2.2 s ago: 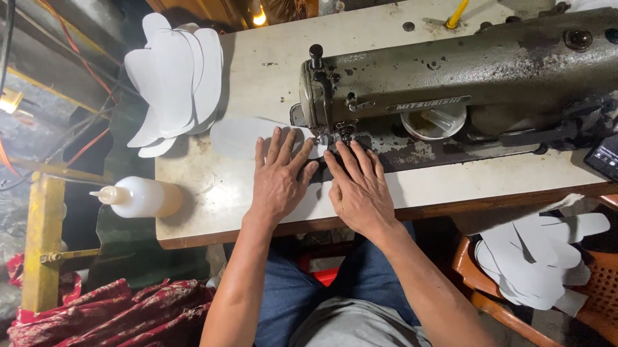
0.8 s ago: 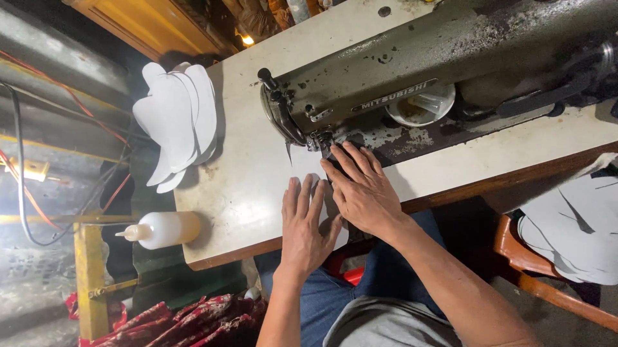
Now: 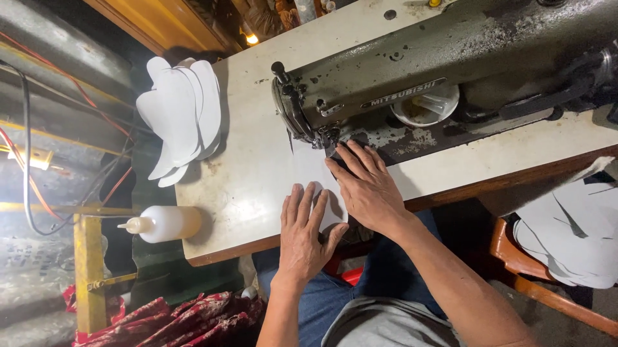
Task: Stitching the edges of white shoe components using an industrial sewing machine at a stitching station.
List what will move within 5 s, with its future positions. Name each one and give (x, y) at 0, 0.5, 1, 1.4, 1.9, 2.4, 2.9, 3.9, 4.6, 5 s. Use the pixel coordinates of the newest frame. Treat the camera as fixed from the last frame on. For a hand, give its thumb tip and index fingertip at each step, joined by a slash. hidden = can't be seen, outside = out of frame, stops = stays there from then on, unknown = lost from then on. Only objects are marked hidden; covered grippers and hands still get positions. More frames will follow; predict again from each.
white curved shoe piece: (317, 183) (312, 176) (310, 169) (306, 159) (302, 150) (299, 143) (297, 136) (288, 128) (277, 127) (269, 134)
left hand: (349, 226)/(327, 192) (350, 216)/(327, 187) (344, 209)/(325, 182) (338, 204)/(321, 175) (328, 197)/(316, 168) (323, 188)/(312, 160) (320, 181)/(311, 154) (319, 171)/(308, 148) (318, 175)/(312, 154) (321, 174)/(314, 154)

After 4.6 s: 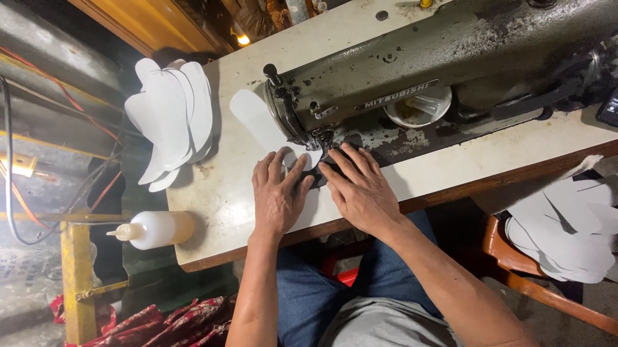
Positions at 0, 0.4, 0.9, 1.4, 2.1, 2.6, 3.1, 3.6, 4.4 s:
white curved shoe piece: (270, 130) (263, 137) (265, 159) (271, 184) (300, 185) (305, 185) (303, 179) (297, 168) (293, 155)
left hand: (313, 178)/(306, 157) (316, 177)/(308, 156) (319, 179)/(303, 159) (322, 183)/(309, 166) (326, 207)/(312, 183) (318, 235)/(308, 214) (312, 223)/(309, 210) (319, 214)/(308, 186) (320, 199)/(304, 172)

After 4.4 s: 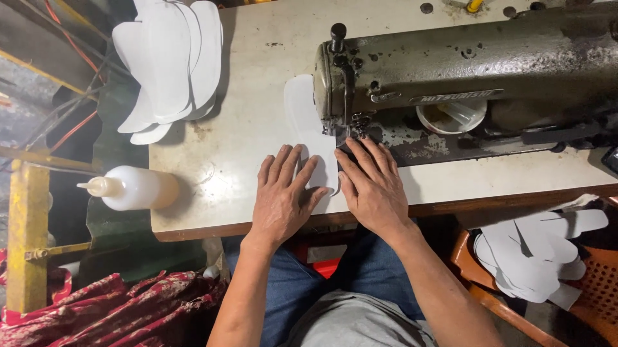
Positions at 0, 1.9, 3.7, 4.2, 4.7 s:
white curved shoe piece: (310, 137) (303, 119) (290, 41) (265, 70) (192, 69)
white curved shoe piece: hidden hidden (511, 258) (483, 278) (477, 292)
left hand: (329, 190)/(317, 157) (312, 152)/(312, 133) (289, 117)/(276, 74) (286, 129)/(265, 93) (167, 96)/(173, 71)

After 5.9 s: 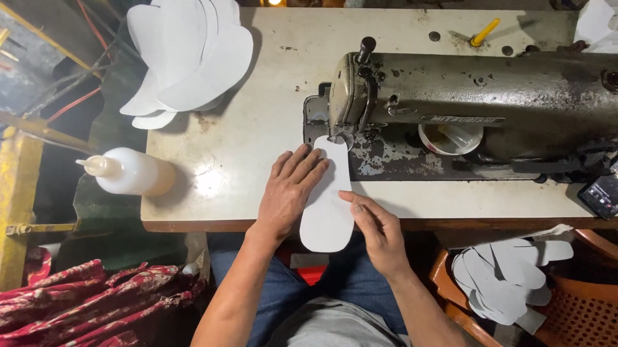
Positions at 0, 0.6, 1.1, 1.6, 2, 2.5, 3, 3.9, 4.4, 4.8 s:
white curved shoe piece: (328, 194) (328, 185) (326, 176) (324, 169) (328, 163) (332, 167) (328, 157) (321, 150) (322, 135) (330, 133)
left hand: (311, 178)/(329, 162) (309, 209)/(326, 184) (335, 236)/(319, 187) (329, 226)/(313, 180) (329, 220)/(314, 180) (327, 213)/(319, 181) (329, 205)/(319, 176) (317, 190)/(317, 170) (270, 143)/(271, 122) (210, 106)/(212, 89)
right hand: (354, 206)/(341, 191) (343, 198)/(353, 175) (334, 200)/(347, 165) (332, 195)/(347, 163) (331, 194)/(348, 163) (338, 197)/(355, 162) (338, 193)/(348, 164) (328, 187)/(344, 160) (326, 188)/(336, 165) (329, 188)/(335, 166)

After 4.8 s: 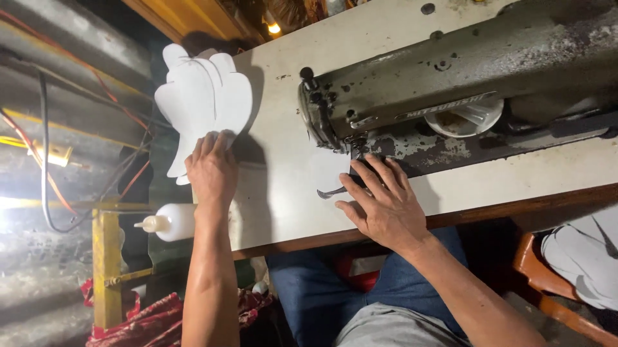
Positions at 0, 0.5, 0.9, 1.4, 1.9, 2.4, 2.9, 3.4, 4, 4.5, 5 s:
white curved shoe piece: (326, 149) (324, 141) (319, 132) (310, 127) (296, 130) (287, 147) (290, 166) (296, 186) (323, 192) (327, 196) (333, 192)
left hand: (230, 150)/(228, 135) (234, 140)/(221, 128) (327, 154)/(327, 131) (328, 159)/(327, 139) (330, 168)/(327, 147) (331, 174)/(328, 153) (333, 184)/(329, 161) (332, 190)/(327, 168) (336, 222)/(330, 199) (337, 248)/(338, 230) (365, 251)/(366, 234)
right hand: (338, 202)/(340, 179) (341, 202)/(342, 176) (340, 203)/(342, 172) (339, 203)/(342, 169) (339, 201)/(342, 170) (339, 199)/(343, 171) (340, 199)/(345, 171) (341, 199)/(344, 172) (345, 196)/(345, 173) (351, 195)/(346, 175) (360, 191)/(351, 176)

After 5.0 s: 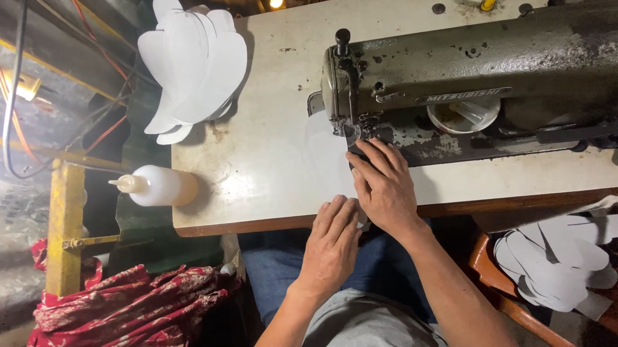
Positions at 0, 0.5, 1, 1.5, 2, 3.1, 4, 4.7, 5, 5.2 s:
white curved shoe piece: (330, 168) (330, 160) (327, 155) (325, 147) (327, 140) (326, 128) (326, 111) (323, 104) (323, 102) (317, 102)
left hand: (356, 228)/(359, 212) (353, 213)/(348, 193) (348, 194)/(332, 161) (344, 185)/(332, 154) (341, 177)/(330, 148) (335, 171)/(322, 138) (330, 154)/(324, 126) (326, 152)/(326, 130) stops
right hand: (357, 170)/(349, 154) (356, 168)/(348, 156) (357, 169)/(346, 156) (355, 167)/(348, 156) (359, 166)/(349, 155) (346, 171)/(346, 157) (343, 171)/(342, 151) (344, 173)/(343, 148) stops

